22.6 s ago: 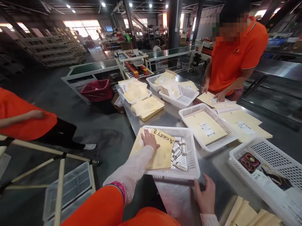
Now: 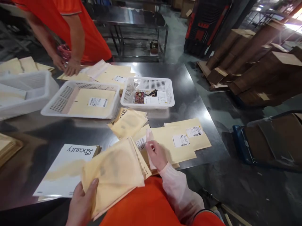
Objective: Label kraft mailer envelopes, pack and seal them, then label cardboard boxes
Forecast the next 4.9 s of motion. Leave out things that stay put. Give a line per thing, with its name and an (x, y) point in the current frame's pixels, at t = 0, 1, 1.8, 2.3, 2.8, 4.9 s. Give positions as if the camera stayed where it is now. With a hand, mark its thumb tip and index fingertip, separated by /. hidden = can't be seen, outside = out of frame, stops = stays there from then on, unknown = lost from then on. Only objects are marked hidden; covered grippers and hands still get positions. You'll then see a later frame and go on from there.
stack of white and yellow beauty cards: (66, 169) (66, 169) (66, 169) (66, 169) (66, 169) (87, 157)
yellow sachet with card: (115, 174) (143, 147) hidden hidden hidden hidden
labeled kraft mailer: (171, 146) (173, 144) (141, 153) (142, 154) (153, 146) (28, 177)
left hand: (102, 178)/(97, 174) (135, 142)/(137, 144) (129, 160)/(133, 156) (120, 142)/(122, 141) unknown
right hand: (145, 145)/(147, 143) (161, 146)/(160, 140) (125, 164)/(119, 162) (138, 155)/(133, 149) (147, 144)/(145, 138) (100, 142)/(100, 136)

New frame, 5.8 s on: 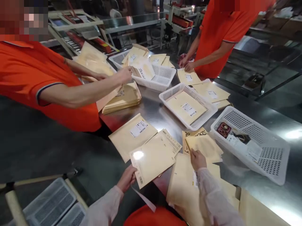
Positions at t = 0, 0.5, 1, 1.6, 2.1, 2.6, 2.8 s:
white adhesive backing strip: (145, 200) (149, 199) (149, 192) (148, 186) (146, 219) hidden hidden
beauty card with yellow sachet: (153, 161) (155, 159) (152, 160) (149, 161) (157, 194) (168, 197) (176, 190)
labeled kraft mailer: (189, 188) (189, 188) (200, 183) (209, 181) (207, 186) (208, 199) (208, 206)
right hand: (192, 152)/(190, 149) (147, 170)/(144, 167) (177, 180)/(186, 169) (186, 179)/(189, 170) (186, 181)/(185, 170) (185, 193)/(184, 176) (182, 200)/(182, 180)

